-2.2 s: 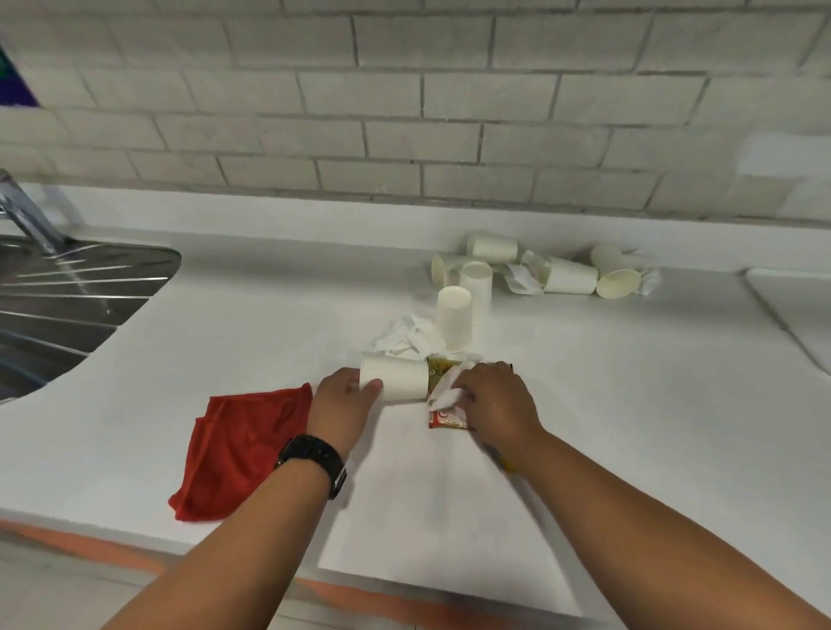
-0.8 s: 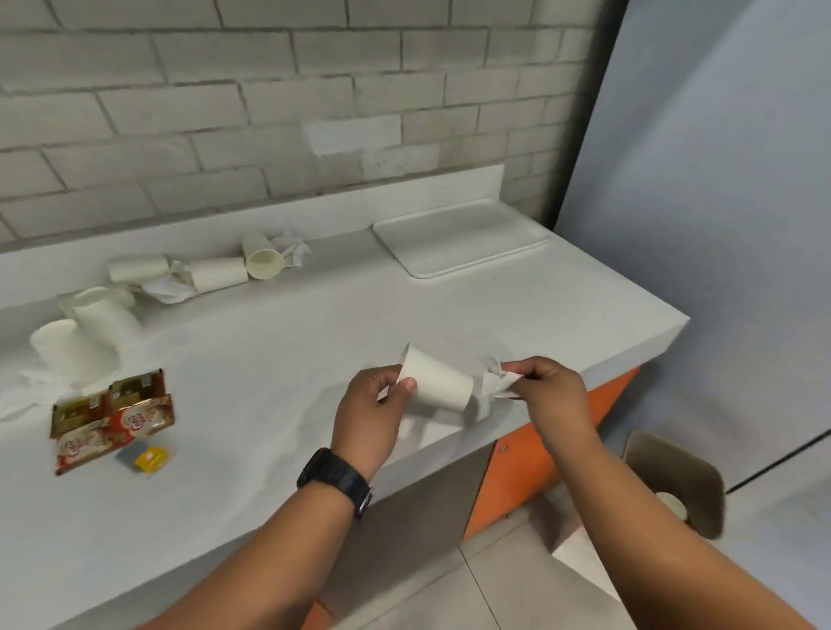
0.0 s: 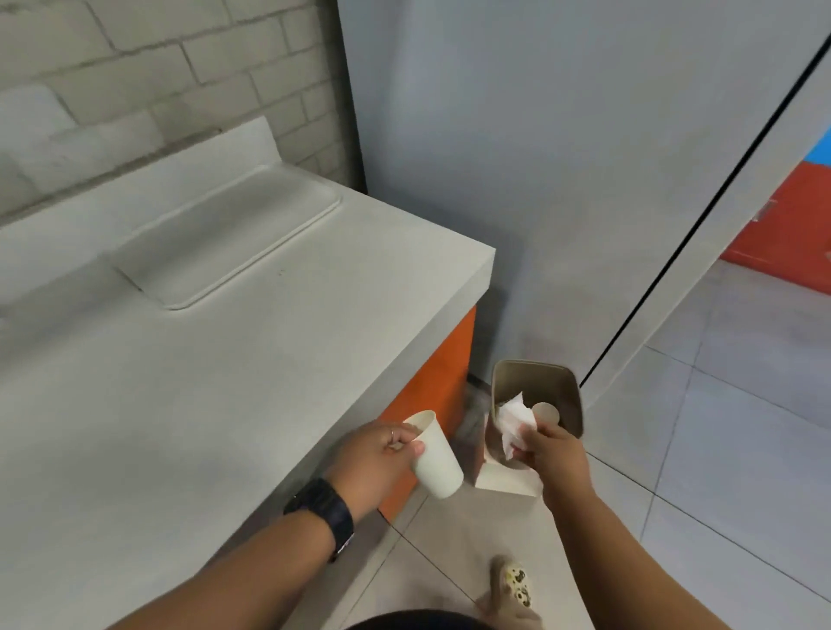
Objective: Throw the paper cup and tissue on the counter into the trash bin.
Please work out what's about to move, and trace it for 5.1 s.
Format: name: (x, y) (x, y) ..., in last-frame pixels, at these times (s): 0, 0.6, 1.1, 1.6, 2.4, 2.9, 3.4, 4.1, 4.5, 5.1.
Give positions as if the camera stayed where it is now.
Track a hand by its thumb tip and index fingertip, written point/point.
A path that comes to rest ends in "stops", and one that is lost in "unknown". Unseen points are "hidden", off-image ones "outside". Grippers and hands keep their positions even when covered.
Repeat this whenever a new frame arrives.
white paper cup: (434, 455) (471, 425) (514, 412) stops
crumpled white tissue: (514, 422) (532, 403) (539, 403) stops
small yellow and grey packet: outside outside outside outside outside outside outside outside outside (20, 581)
left hand: (421, 443)/(423, 447) (499, 390)/(503, 391) (517, 391)/(491, 369) (456, 383)/(444, 372) outside outside outside outside outside outside
right hand: (523, 433)/(518, 428) (568, 395)/(562, 403) (572, 402)/(568, 405) (487, 358)/(486, 364) (135, 522)/(135, 531) outside outside outside outside (11, 572)/outside

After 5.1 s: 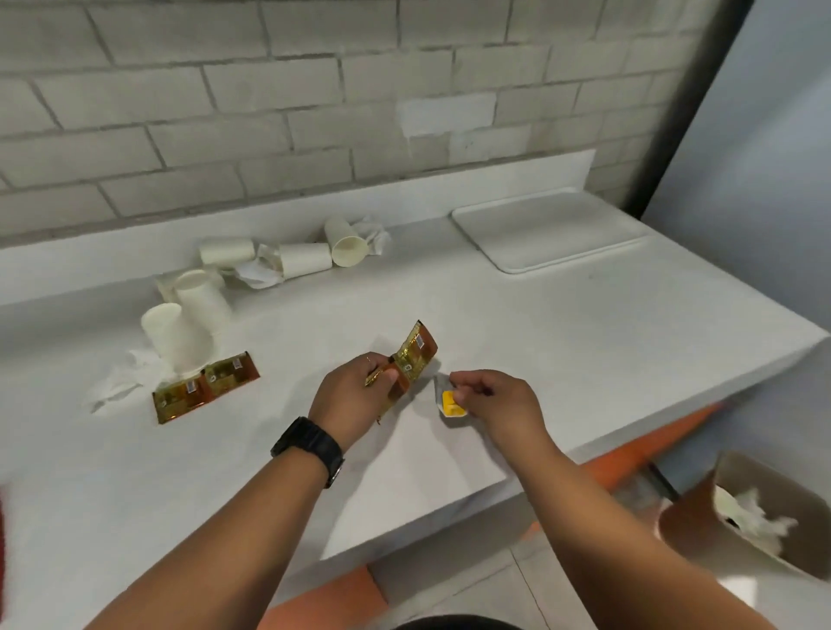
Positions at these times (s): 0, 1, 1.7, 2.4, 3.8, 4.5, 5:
red and white creamer sachets: (408, 364) (786, 476) outside hidden hidden hidden hidden
small yellow and grey packet: (449, 400) (809, 504) hidden hidden hidden hidden hidden
gold-brown sachets: (205, 386) hidden hidden hidden (210, 389) (255, 393) (270, 391)
crumpled white tissue: (125, 378) (125, 378) (125, 378) (125, 378) (125, 378) (106, 321) (180, 299)
white paper cup: (174, 336) (174, 336) (174, 336) (174, 336) (174, 336) (174, 336) (204, 333)
left hand: (392, 366)/(398, 370) (797, 457)/(791, 470) outside/(812, 453) (764, 370)/(759, 369) (151, 363)/(112, 346) (118, 331)/(119, 322) (213, 323)/(188, 299)
right hand: (457, 391)/(452, 377) outside outside (790, 359)/(786, 358) (228, 402)/(218, 366) (254, 386)/(260, 367) (270, 388)/(281, 363)

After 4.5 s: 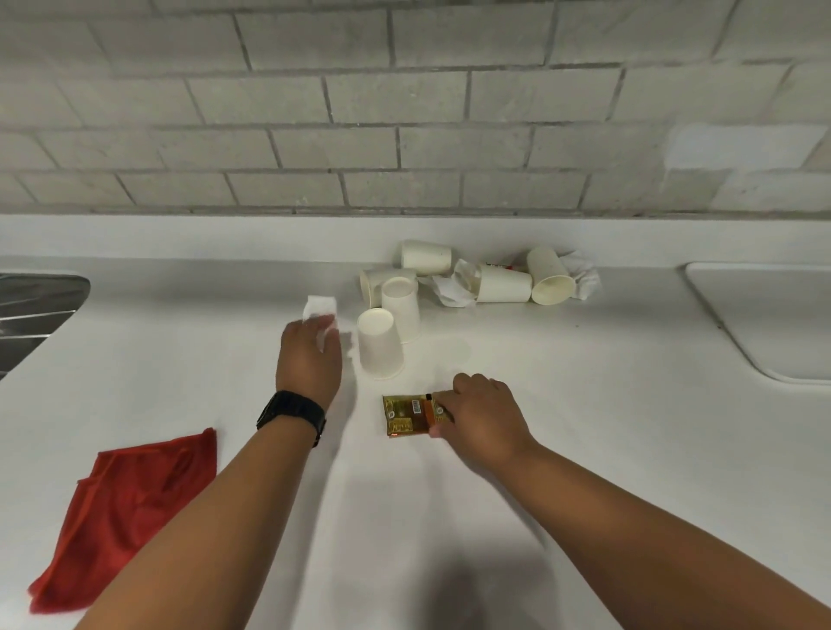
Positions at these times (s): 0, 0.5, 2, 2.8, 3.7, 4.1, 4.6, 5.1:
gold-brown sachets: (415, 414) (432, 420) outside hidden hidden hidden hidden hidden
crumpled white tissue: (319, 313) (384, 309) outside outside hidden hidden hidden hidden
white paper cup: (379, 340) (392, 346) outside outside hidden hidden hidden hidden
left hand: (329, 328)/(328, 316) (408, 343)/(390, 310) outside outside outside outside (710, 447)/(698, 422) (469, 366)/(462, 346)
right hand: (428, 421)/(434, 398) (443, 430)/(456, 401) outside outside outside outside (755, 457)/(747, 455) (552, 397)/(548, 397)

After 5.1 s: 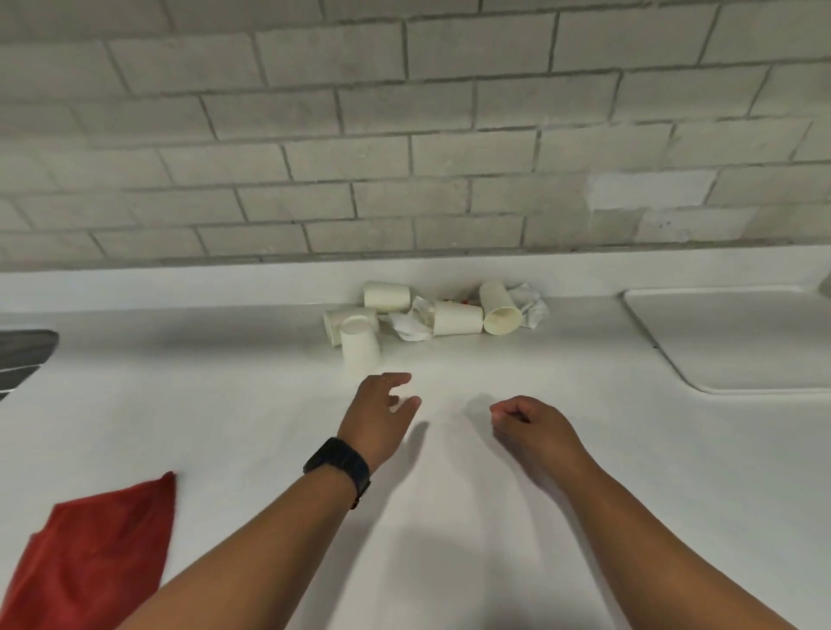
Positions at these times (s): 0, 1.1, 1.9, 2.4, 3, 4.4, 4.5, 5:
white paper cup: (360, 343) (360, 338) (361, 348) (461, 375) (808, 468) outside outside hidden
paper cup stuffed with tissue: (456, 318) (435, 328) (486, 370) (554, 408) outside outside outside hidden
left hand: (416, 393)/(410, 375) (367, 351)/(355, 316) (376, 351)/(350, 333) (473, 369)/(452, 337) (828, 468)/(788, 407) outside outside outside
right hand: (494, 417)/(491, 418) (432, 342)/(429, 332) (462, 368)/(478, 349) (533, 393)/(547, 371) outside outside outside outside

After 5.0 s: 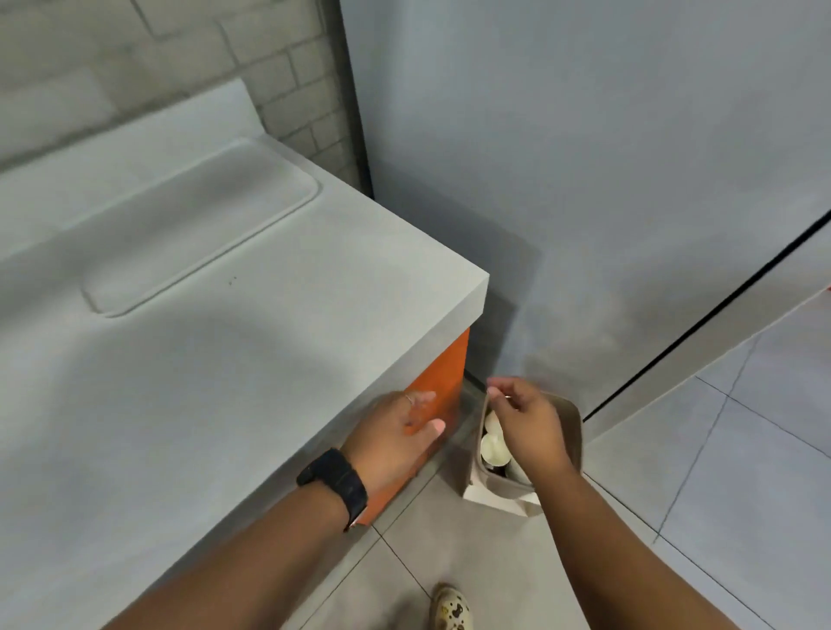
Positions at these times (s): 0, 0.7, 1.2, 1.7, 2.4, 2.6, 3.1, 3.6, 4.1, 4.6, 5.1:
white paper cup: outside outside outside outside outside outside outside outside (340, 478) (460, 482) (508, 443)
crumpled white tissue: outside outside outside outside outside outside outside outside (406, 461) (563, 468) (548, 454)
left hand: (441, 421)/(434, 392) (76, 439)/(84, 419) outside outside outside outside outside outside (315, 469)/(299, 475) (444, 487)/(435, 490) (501, 445)/(498, 437)
right hand: (490, 390)/(484, 385) (167, 408)/(163, 401) outside outside outside outside outside outside (420, 423)/(410, 423) (587, 463)/(581, 460) (584, 448)/(578, 452)

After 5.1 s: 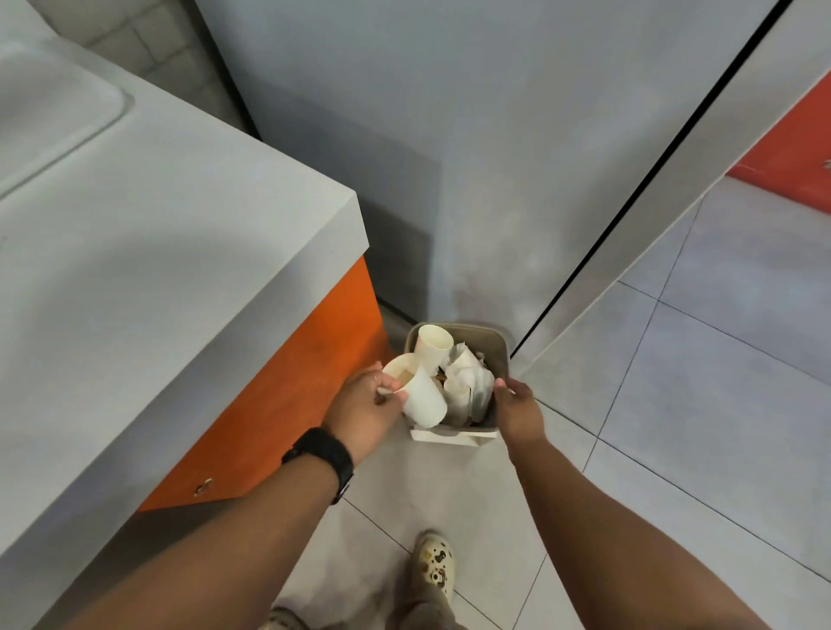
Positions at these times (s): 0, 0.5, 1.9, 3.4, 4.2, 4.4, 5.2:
white paper cup: outside outside outside outside outside outside (389, 388)
white paper cup: outside outside outside outside outside outside (497, 369)
left hand: (404, 395)/(402, 386) (342, 380)/(332, 352) outside outside outside outside (383, 370)/(375, 375)
right hand: (502, 380)/(500, 384) (436, 363)/(429, 360) outside outside outside outside (478, 382)/(524, 360)

